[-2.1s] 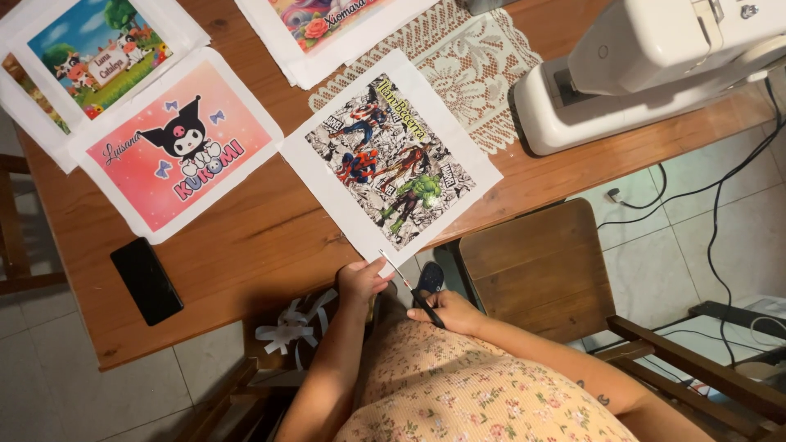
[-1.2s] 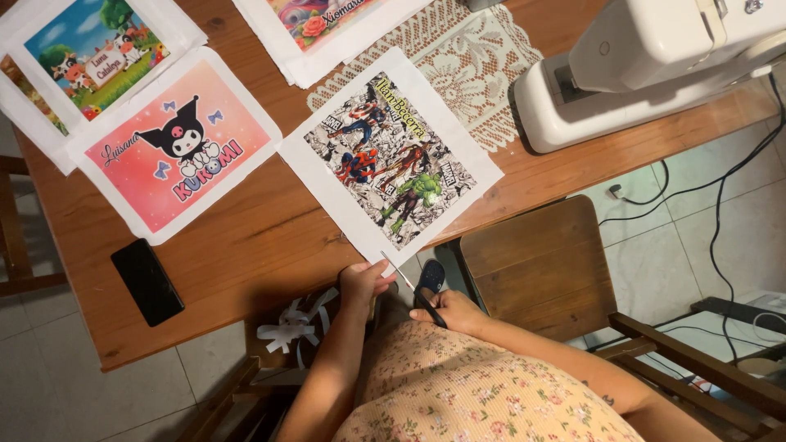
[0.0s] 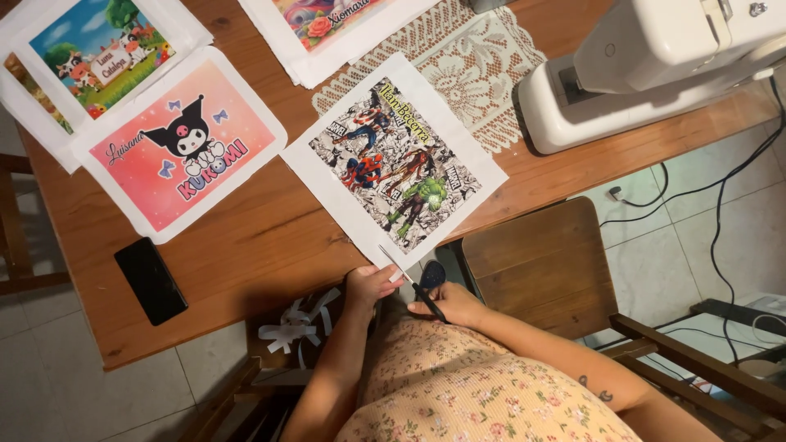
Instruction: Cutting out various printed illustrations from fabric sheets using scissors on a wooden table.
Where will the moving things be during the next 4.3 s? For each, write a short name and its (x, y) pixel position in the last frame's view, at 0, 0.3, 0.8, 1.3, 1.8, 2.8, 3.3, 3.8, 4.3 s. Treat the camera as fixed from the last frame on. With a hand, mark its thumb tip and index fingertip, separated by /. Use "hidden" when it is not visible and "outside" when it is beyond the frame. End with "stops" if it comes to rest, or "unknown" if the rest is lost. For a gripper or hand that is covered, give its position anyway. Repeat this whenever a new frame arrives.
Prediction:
black-handled scissors: (414, 285) (413, 283) (413, 282) (410, 282) (407, 279) (403, 274) (395, 268) (391, 268) (387, 265)
superhero print fabric sheet: (394, 165) (394, 167) (395, 169) (396, 176) (397, 179) (399, 182) (399, 183) stops
left hand: (396, 264)/(387, 269) (397, 267)/(390, 272) (402, 272)/(395, 278) (409, 280)/(402, 281) (403, 287)/(399, 286) (410, 293)/(407, 290) (409, 290)/(406, 299) (413, 294)/(410, 301) (420, 297)/(421, 297)
right hand: (409, 308)/(434, 317) (405, 309)/(429, 318) (405, 309)/(430, 316) (402, 309)/(427, 313) (402, 306)/(426, 309) (403, 301)/(423, 304) (407, 295)/(414, 298) (403, 298)/(408, 300) (399, 293)/(406, 299)

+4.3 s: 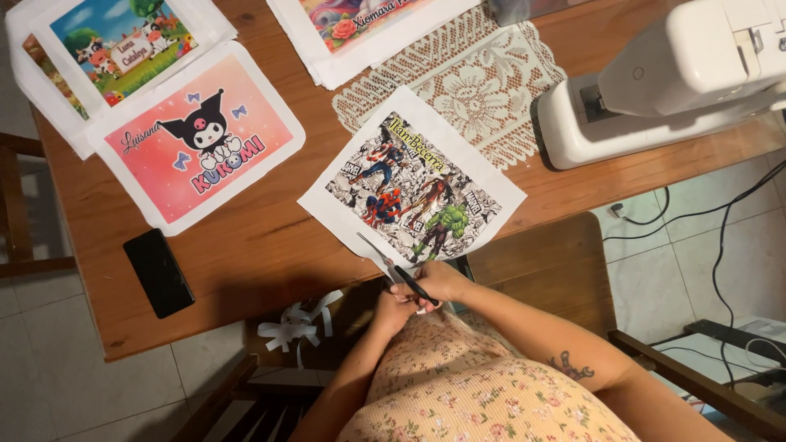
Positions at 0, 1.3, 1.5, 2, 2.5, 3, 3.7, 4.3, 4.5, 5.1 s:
black-handled scissors: (395, 266) (381, 263) (378, 261) (372, 261) (370, 262) (366, 258) (357, 255) (351, 252) (345, 249) (338, 247)
left hand: (424, 300)/(424, 300) (428, 300)/(418, 303) (428, 307)/(416, 306) (432, 305)/(413, 307) (431, 305)/(409, 300) (429, 309)/(420, 307) (431, 311)/(427, 311) stops
right hand: (407, 295)/(413, 301) (385, 288)/(405, 296) (388, 286)/(402, 293) (375, 281)/(398, 286) (369, 281)/(395, 287) (367, 281)/(391, 285) (361, 278)/(384, 281) (359, 275)/(375, 280) (355, 270)/(368, 281) (348, 268)/(361, 279)

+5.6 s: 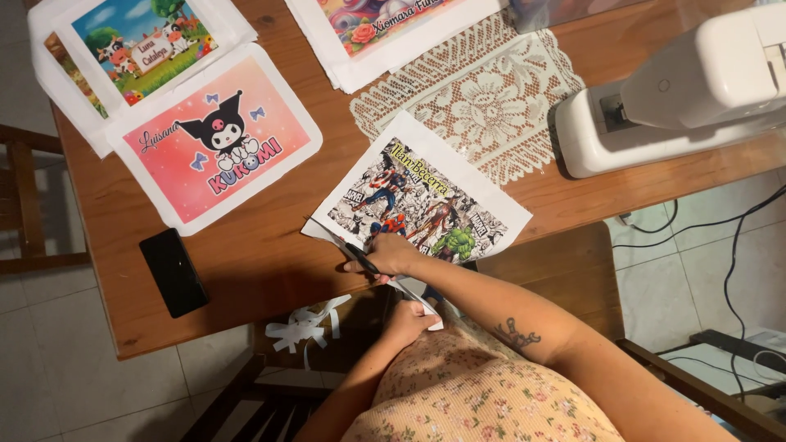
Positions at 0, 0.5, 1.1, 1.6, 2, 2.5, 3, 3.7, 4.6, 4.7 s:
black-handled scissors: (345, 246) (340, 240) (338, 240) (358, 210) (409, 187) (453, 157) (472, 191) (493, 256) (463, 272) (463, 272)
superhero print fabric sheet: (416, 207) (417, 208) (418, 208) (419, 205) (409, 193) (423, 188) (422, 173) (422, 158) stops
white fabric strip: (393, 282) (391, 280) (391, 281) (358, 286) (320, 321) hidden hidden hidden hidden hidden
left hand: (441, 320)/(436, 317) (440, 321)/(436, 319) (440, 324)/(433, 322) (362, 344)/(351, 340) (300, 367)/(295, 379) (413, 289)/(404, 261) (397, 224)/(383, 209) (402, 246)/(382, 243) (430, 236)/(413, 243) (432, 237)/(414, 242)
right hand: (362, 264)/(372, 276) (351, 260)/(367, 275) (350, 259)/(364, 274) (374, 234)/(387, 226) (415, 203)/(412, 182) (463, 181)/(479, 153) (473, 214)/(484, 193) (497, 282)/(505, 295) (460, 295)/(476, 302) (459, 294)/(476, 302)

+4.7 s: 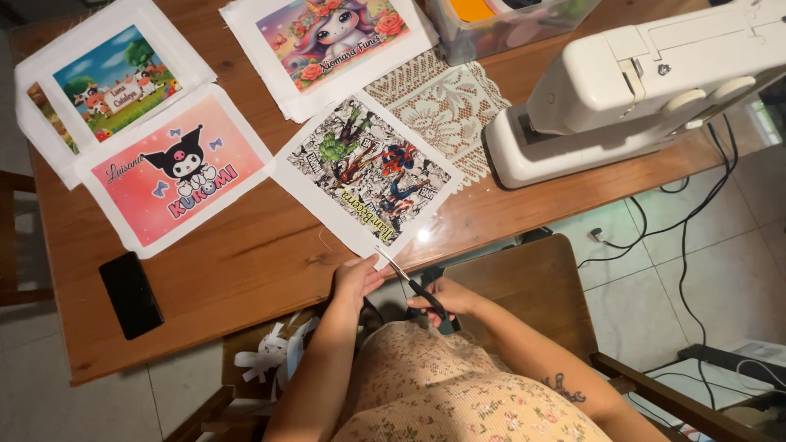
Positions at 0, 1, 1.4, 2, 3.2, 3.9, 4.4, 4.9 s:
black-handled scissors: (410, 282) (410, 283) (409, 283) (409, 284) (400, 277) (393, 272) stops
left hand: (380, 250)/(368, 258) (380, 256)/(369, 262) (380, 258)/(368, 262) (383, 259)/(376, 263) (384, 262)/(382, 268) (384, 266)/(383, 272) stops
right hand: (406, 304)/(425, 312) (406, 308)/(425, 313) (406, 308)/(426, 313) (409, 309)/(431, 312) (398, 305)/(419, 310) (393, 299)/(415, 304) (387, 298)/(412, 303) (386, 296)/(411, 300)

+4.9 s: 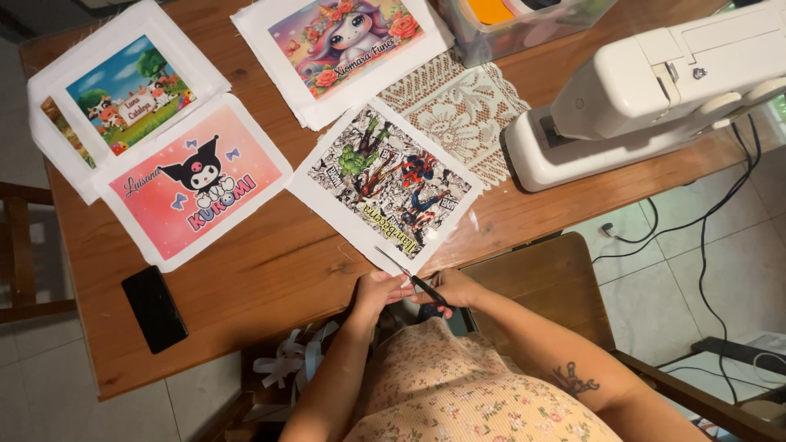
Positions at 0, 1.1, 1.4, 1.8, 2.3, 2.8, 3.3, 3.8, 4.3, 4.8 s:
black-handled scissors: (410, 276) (399, 268) (396, 266) (392, 264) (383, 261) (376, 257) (370, 254) (366, 254) (362, 253) (357, 253)
left hand: (407, 275)/(404, 281) (409, 278)/(402, 281) (407, 283)/(402, 284) (410, 286)/(407, 285) (409, 288)/(411, 287) (412, 289)/(414, 290) (416, 290)/(410, 290) (418, 293)/(410, 292) stops
right hand: (409, 303)/(434, 307) (405, 293)/(419, 294) (402, 292)/(414, 293) (401, 289)/(412, 291) (394, 285)/(404, 292) (384, 281)/(398, 289) (377, 274)/(391, 281) (369, 277)/(389, 280) (364, 280)/(385, 281) (360, 277)/(380, 279)

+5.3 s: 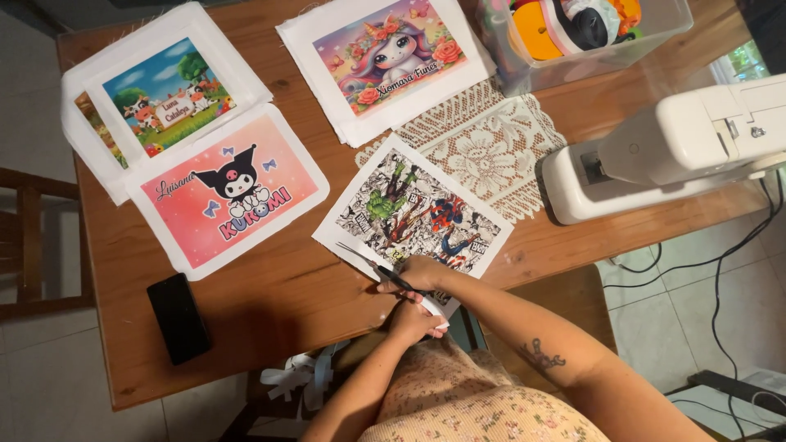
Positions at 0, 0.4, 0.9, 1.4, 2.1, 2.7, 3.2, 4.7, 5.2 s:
black-handled scissors: (377, 268) (372, 266) (368, 264) (364, 262) (353, 255) (346, 251) (344, 249) (558, 253) (525, 292)
left hand: (441, 320)/(427, 309) (443, 322)/(440, 323) (444, 322)/(443, 325) (443, 326)/(444, 327) (442, 327)/(443, 329) (439, 330)/(440, 334) (437, 330)/(439, 333) (409, 334)/(423, 313) (445, 303)/(454, 296)
right hand: (384, 294)/(399, 296) (375, 295)/(392, 298) (371, 288)/(390, 290) (372, 288)/(387, 288) (357, 280)/(379, 279) (352, 279)/(371, 279) (348, 271)/(370, 273) (530, 263)/(536, 275) (505, 305)/(517, 312)

